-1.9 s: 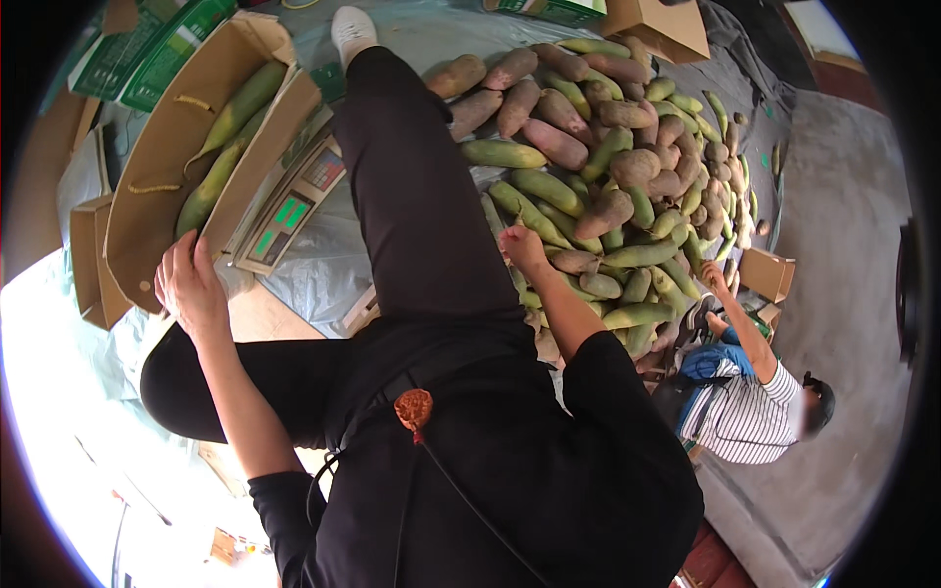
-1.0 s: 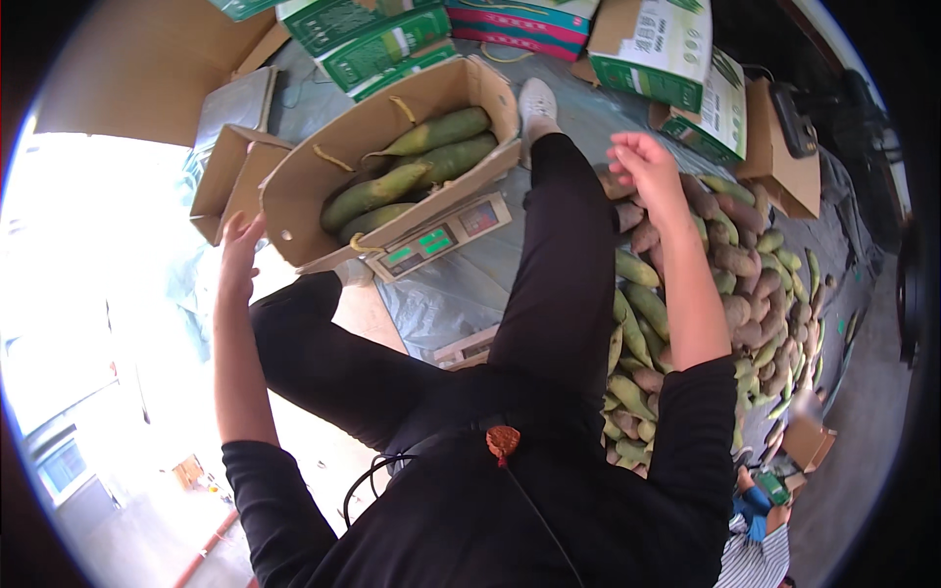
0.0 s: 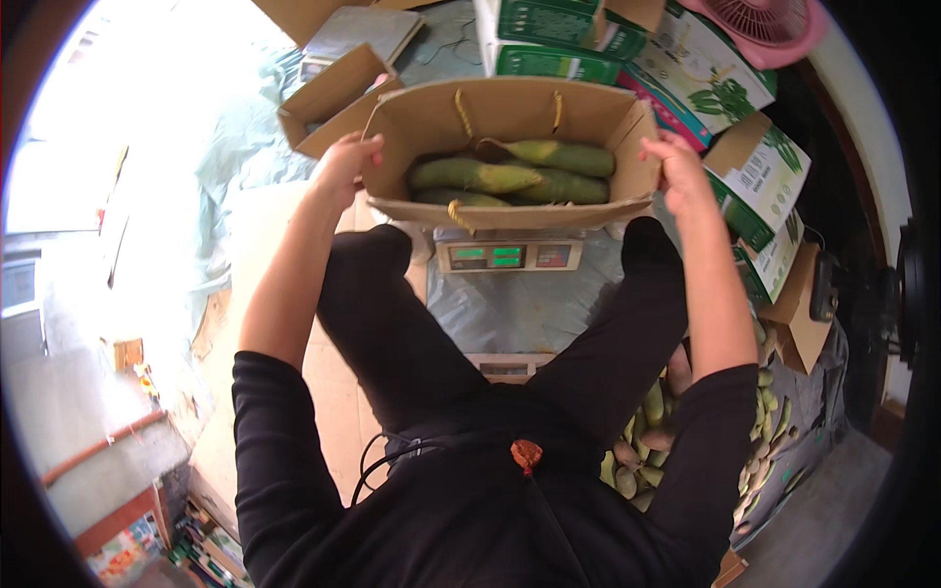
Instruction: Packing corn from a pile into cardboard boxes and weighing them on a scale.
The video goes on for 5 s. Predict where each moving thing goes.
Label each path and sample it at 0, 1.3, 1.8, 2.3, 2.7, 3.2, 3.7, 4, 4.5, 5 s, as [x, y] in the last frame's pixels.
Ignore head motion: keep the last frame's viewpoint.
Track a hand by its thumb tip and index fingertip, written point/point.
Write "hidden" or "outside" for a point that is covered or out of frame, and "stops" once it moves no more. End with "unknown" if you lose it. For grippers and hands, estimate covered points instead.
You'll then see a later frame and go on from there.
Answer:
cardboard gift box with yellow rope handles: [509, 157] [331, 423] [334, 410] hidden hidden hidden hidden hidden hidden hidden
green and white cardboard gift box: [757, 176] [757, 176] [757, 176] [757, 176] [757, 176] [757, 176] [785, 202] [793, 238] [815, 281] [835, 163]
left hand: [378, 140]/[376, 141] [240, 386]/[236, 387] [242, 302]/[236, 288] [448, 201]/[454, 185] [436, 197]/[437, 190] [447, 196]/[446, 189] [439, 194]/[441, 187] [432, 195]/[433, 186] [410, 197]/[410, 188] [441, 61]/[582, 26]
right hand: [642, 137]/[644, 128] [345, 364]/[346, 356] [439, 169]/[433, 156] [686, 233]/[689, 228] [671, 215]/[685, 211] [681, 184]/[696, 191] [774, 226]/[775, 237] [809, 279]/[808, 288] [841, 339]/[844, 327] [647, 355]/[690, 312]

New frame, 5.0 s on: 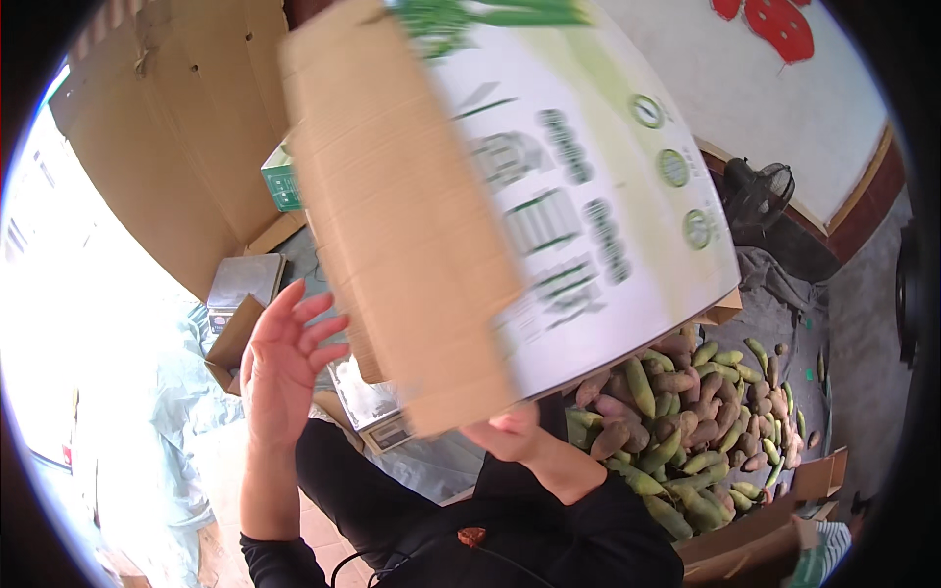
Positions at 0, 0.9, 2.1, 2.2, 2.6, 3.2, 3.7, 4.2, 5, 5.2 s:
green and white cardboard gift box: [507, 206] [351, 300] [400, 353] [396, 353] [390, 355] [375, 350] [375, 349] [382, 346] [364, 350] [367, 348]
green radish: [635, 478] [635, 478] [635, 478] [635, 478] [635, 478] [625, 473] [624, 484] [632, 468] [453, 335] [374, 373]
left hand: [251, 343]/[296, 295] [343, 389]/[340, 380] [363, 424]/[366, 395] [359, 425]/[361, 395] [356, 429]/[360, 399] [341, 414]/[340, 408] [355, 415]/[355, 406] [354, 415]/[358, 398] [349, 420]/[361, 409] [355, 419]/[366, 409]
right hand: [462, 418]/[461, 377] [475, 413]/[466, 403] [584, 441]/[584, 438] [587, 454]/[588, 450] [643, 482]/[648, 473] [648, 496]/[652, 485] [644, 519]/[655, 503] [671, 472]/[672, 474] [489, 309]/[492, 309] [376, 353]/[379, 353]

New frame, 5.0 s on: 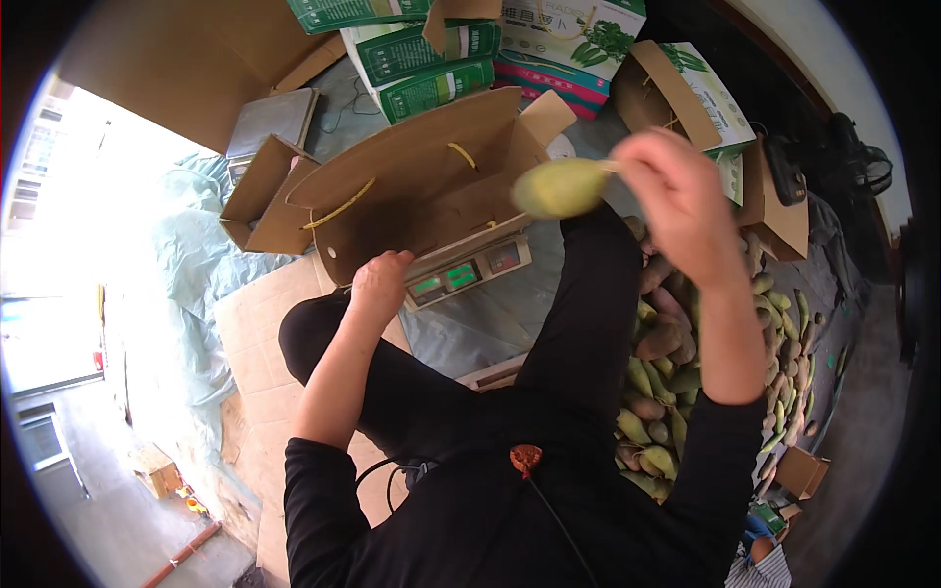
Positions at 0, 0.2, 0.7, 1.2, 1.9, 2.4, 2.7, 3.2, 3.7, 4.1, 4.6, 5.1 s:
green and white cardboard gift box: [419, 188] [423, 187] [435, 191] [424, 189] [422, 190] [434, 186] [440, 198] [441, 199] [448, 184] [424, 187] [438, 182] [435, 184]
green radish: [562, 188] [431, 219] hidden hidden hidden [449, 242] stops
green radish: [708, 374] [708, 374] [708, 374] [708, 374] [685, 378] [698, 368] [728, 297] [527, 172] [470, 194] [442, 206] [442, 206] [413, 197]
right hand: [626, 166]/[627, 167] [440, 196]/[443, 196] [465, 207]/[464, 203] [708, 302]/[706, 299] [713, 353]/[718, 348] [730, 356]/[734, 348] [766, 291]/[765, 283] [579, 119]/[567, 110] [409, 185]/[400, 183] [503, 173]/[500, 164] [684, 286]/[683, 280] [424, 180]/[437, 181]

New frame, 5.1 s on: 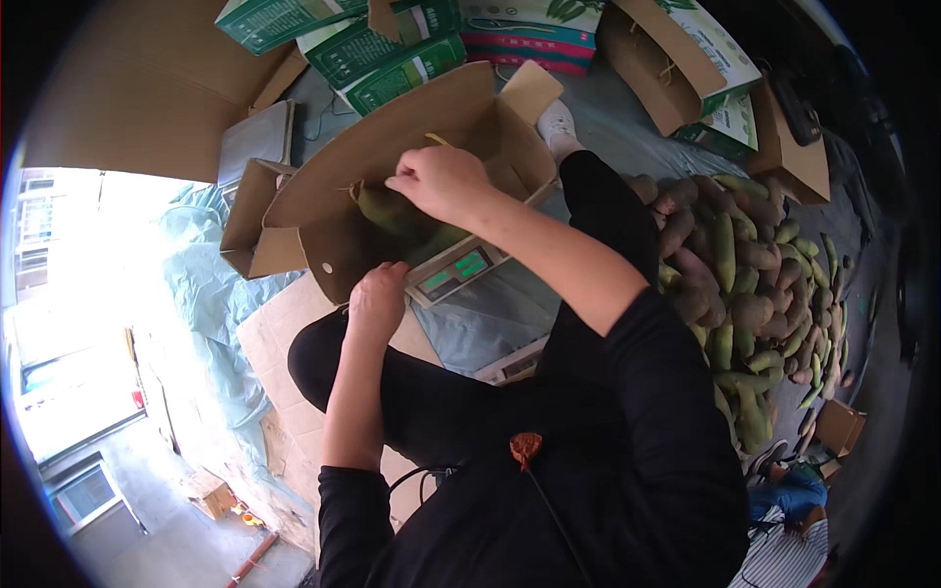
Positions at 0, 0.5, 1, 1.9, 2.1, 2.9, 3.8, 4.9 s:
green radish: [385, 209] [382, 214] hidden hidden hidden hidden [424, 227] [424, 227]
long green radish: [725, 414] [725, 414] [725, 414] [725, 414] [725, 414] [723, 417] [676, 147] [458, 187]
left hand: [402, 281]/[405, 272] [400, 286]/[408, 274] [391, 282]/[399, 273] [387, 276]/[388, 268] [382, 275]/[381, 269] [381, 278]/[380, 270] [403, 281]/[401, 274] [385, 274]/[384, 264]
right hand: [393, 188]/[409, 184] [379, 189]/[390, 191] [367, 197]/[379, 199] [679, 301]/[678, 301] [694, 364]/[696, 357] [698, 371]/[696, 372] [801, 163]/[762, 147] [675, 300]/[675, 297]

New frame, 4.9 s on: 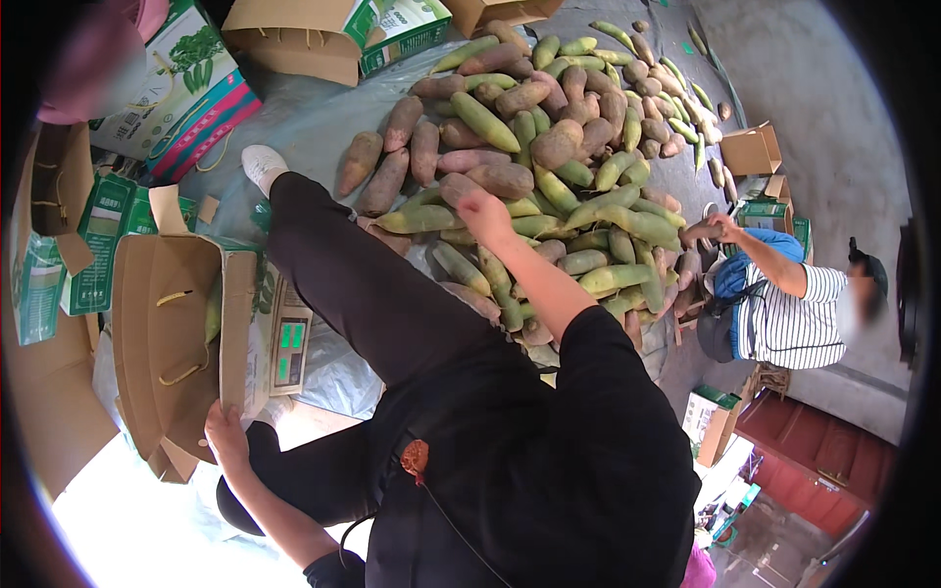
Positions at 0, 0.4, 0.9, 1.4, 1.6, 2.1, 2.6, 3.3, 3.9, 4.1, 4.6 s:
green radish: [534, 226] [534, 226] [534, 226] [514, 203] [507, 207] [491, 182] [120, 293] [184, 331] [211, 344] stops
right hand: [459, 211]/[459, 208] [532, 252]/[532, 246] [549, 238]/[547, 236] [552, 210]/[549, 208] [561, 190]/[558, 186] [549, 123]/[540, 122] [89, 190]/[78, 208] [178, 341]/[165, 330] [334, 201]/[340, 204] [313, 198]/[311, 203] [448, 256]/[447, 252]

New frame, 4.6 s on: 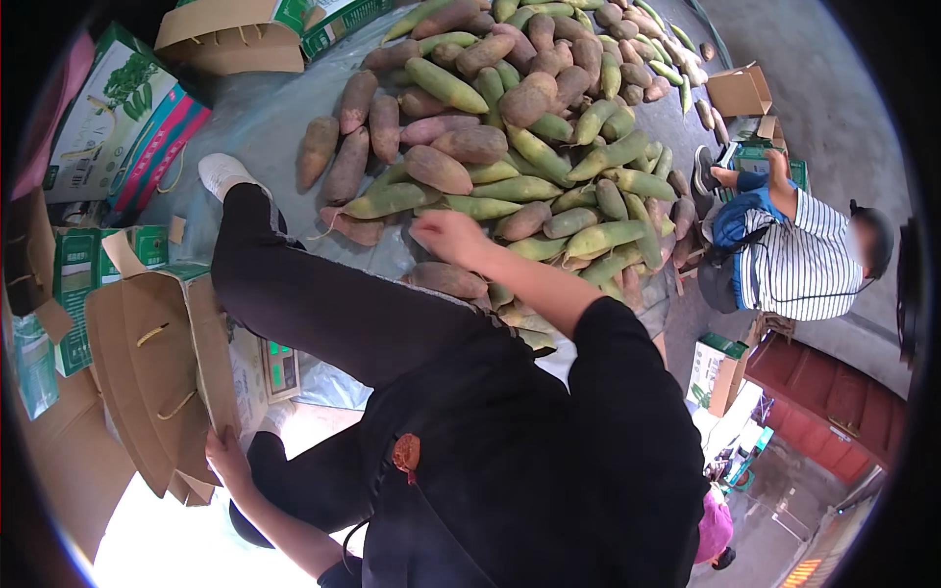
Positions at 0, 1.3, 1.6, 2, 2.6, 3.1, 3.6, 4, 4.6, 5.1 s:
pale green radish: [603, 238] [599, 204] [479, 130] [179, 266] [208, 385] stops
reddish-brown radish: [438, 169] [438, 169] [438, 169] [438, 169] [438, 169] [438, 169] [450, 151] [445, 151] [356, 129] [135, 260]
right hand: [423, 234]/[422, 230] [578, 166]/[567, 177] [502, 115]/[494, 134] [125, 357]/[145, 359] [204, 204]/[205, 206] [460, 170]/[462, 167] [460, 172]/[474, 139] [452, 175]/[466, 137] [370, 142]/[372, 128] [133, 313]/[133, 256]

